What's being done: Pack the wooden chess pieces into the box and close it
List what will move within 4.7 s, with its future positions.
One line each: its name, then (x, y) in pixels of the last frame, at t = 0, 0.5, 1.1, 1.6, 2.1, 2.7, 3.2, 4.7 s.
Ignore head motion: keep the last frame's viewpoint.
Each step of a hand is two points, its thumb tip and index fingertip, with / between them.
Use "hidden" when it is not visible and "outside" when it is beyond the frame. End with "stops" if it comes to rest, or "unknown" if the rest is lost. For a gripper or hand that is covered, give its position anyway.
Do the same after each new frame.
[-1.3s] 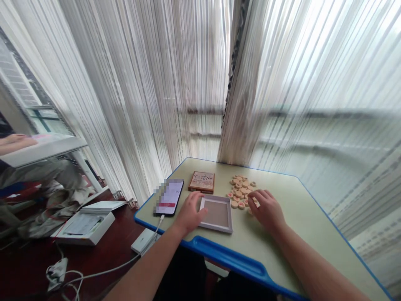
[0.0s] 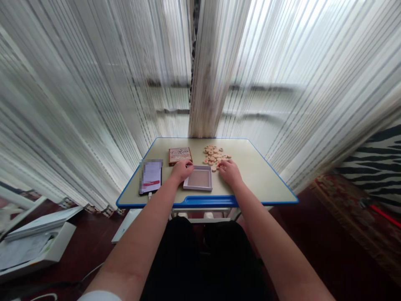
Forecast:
left hand: (192, 167)/(193, 166) (193, 159)/(193, 162) (194, 160)/(195, 165) stops
right hand: (220, 166)/(218, 165) (223, 163)/(220, 162) (214, 161)/(212, 159) (215, 160)/(215, 163) (215, 159)/(212, 157) (217, 160)/(216, 158) (217, 161)/(217, 160) (216, 165)/(215, 165)

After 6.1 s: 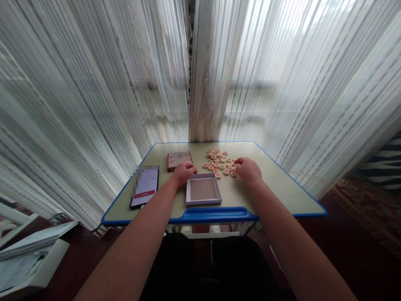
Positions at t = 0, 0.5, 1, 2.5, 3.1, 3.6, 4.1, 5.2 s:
shallow white cardboard box tray: (204, 190) (204, 190) (204, 190) (205, 191) (209, 195) stops
round wooden chess piece: hidden hidden (231, 166) (216, 171) (210, 184) stops
round wooden chess piece: hidden hidden hidden hidden hidden hidden (240, 167) (217, 170)
left hand: (197, 169)/(197, 173) (200, 167)/(197, 175) (198, 167)/(197, 174) (196, 177)/(204, 176) (197, 178)/(204, 177) (198, 178)/(204, 177) (201, 178)/(204, 176) (197, 178)/(204, 178)
right hand: (238, 165)/(234, 163) (236, 166)/(229, 163) (231, 165)/(227, 166) (213, 175)/(212, 170) (209, 187)/(210, 182) (214, 178)/(217, 175) (242, 166)/(237, 162) (215, 172)/(216, 169)

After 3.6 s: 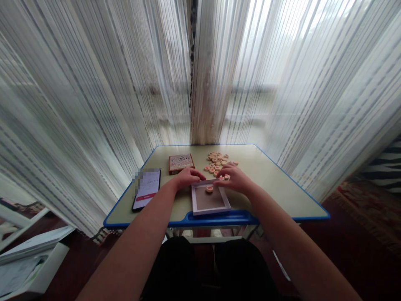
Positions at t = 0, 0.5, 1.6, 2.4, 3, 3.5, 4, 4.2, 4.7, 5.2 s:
round wooden chess piece: hidden (242, 170) (218, 173) (201, 195) (200, 190) (197, 185) stops
right hand: (216, 180)/(218, 178) (243, 169)/(238, 165) (216, 175)/(217, 171) (204, 195)/(204, 194) (203, 192)/(201, 188) (199, 186)/(198, 187) (205, 179)/(203, 178) (209, 185)/(209, 182) (206, 188)/(209, 183) (207, 189)/(206, 186)

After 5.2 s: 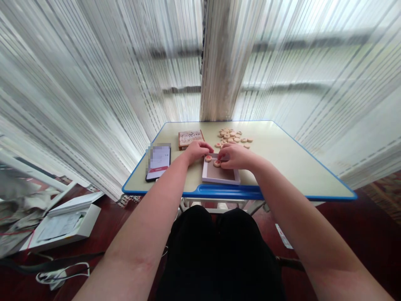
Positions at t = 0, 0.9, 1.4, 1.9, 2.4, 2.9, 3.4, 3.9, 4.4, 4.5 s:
round wooden chess piece: (217, 163) (211, 156) stops
right hand: (220, 164)/(219, 161) (213, 159)/(212, 155) (211, 160)/(211, 156) (220, 156)/(218, 155) (221, 156)/(219, 157) (253, 140)/(251, 139) (239, 146)/(238, 144) (239, 143)/(239, 149) (244, 143)/(238, 141) (248, 140)/(242, 138)

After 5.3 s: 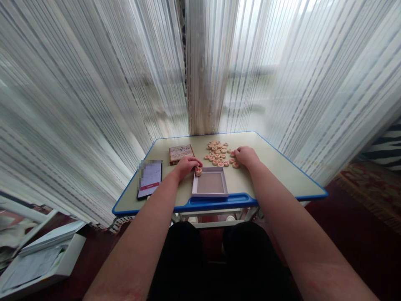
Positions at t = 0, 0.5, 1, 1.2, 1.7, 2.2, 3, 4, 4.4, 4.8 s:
round wooden chess piece: (236, 153) (233, 155) (214, 159) (208, 180) (205, 179) (205, 172) (201, 173) stops
right hand: (235, 151)/(236, 153) (231, 154)/(233, 153) (213, 161)/(213, 158) (206, 181)/(207, 177) (209, 181)/(206, 178) (209, 172)/(206, 169) (201, 173)/(204, 171) (200, 174)/(200, 173) stops

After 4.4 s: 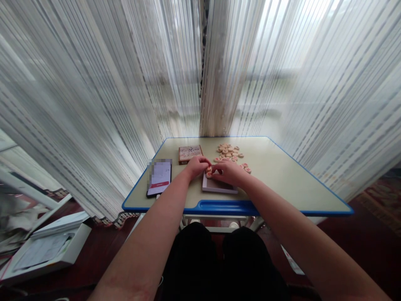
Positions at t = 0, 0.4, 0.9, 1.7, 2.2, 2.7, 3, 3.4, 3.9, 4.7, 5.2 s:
left hand: (207, 166)/(212, 166) (206, 166)/(212, 165) (205, 165)/(212, 163) (205, 165)/(210, 158) (205, 165)/(210, 161) (205, 164)/(210, 162) (206, 164)/(210, 162) (208, 165)/(212, 164) (207, 164)/(212, 165) (207, 161)/(210, 164) (213, 147)/(215, 150)
right hand: (212, 175)/(211, 172) (211, 176)/(212, 173) (212, 176)/(210, 174) (211, 176)/(211, 174) (212, 176)/(211, 174) (210, 176)/(211, 173) (214, 168)/(216, 168) (249, 143)/(247, 144) (247, 171)/(244, 161) (243, 171)/(238, 162) (240, 161)/(241, 163)

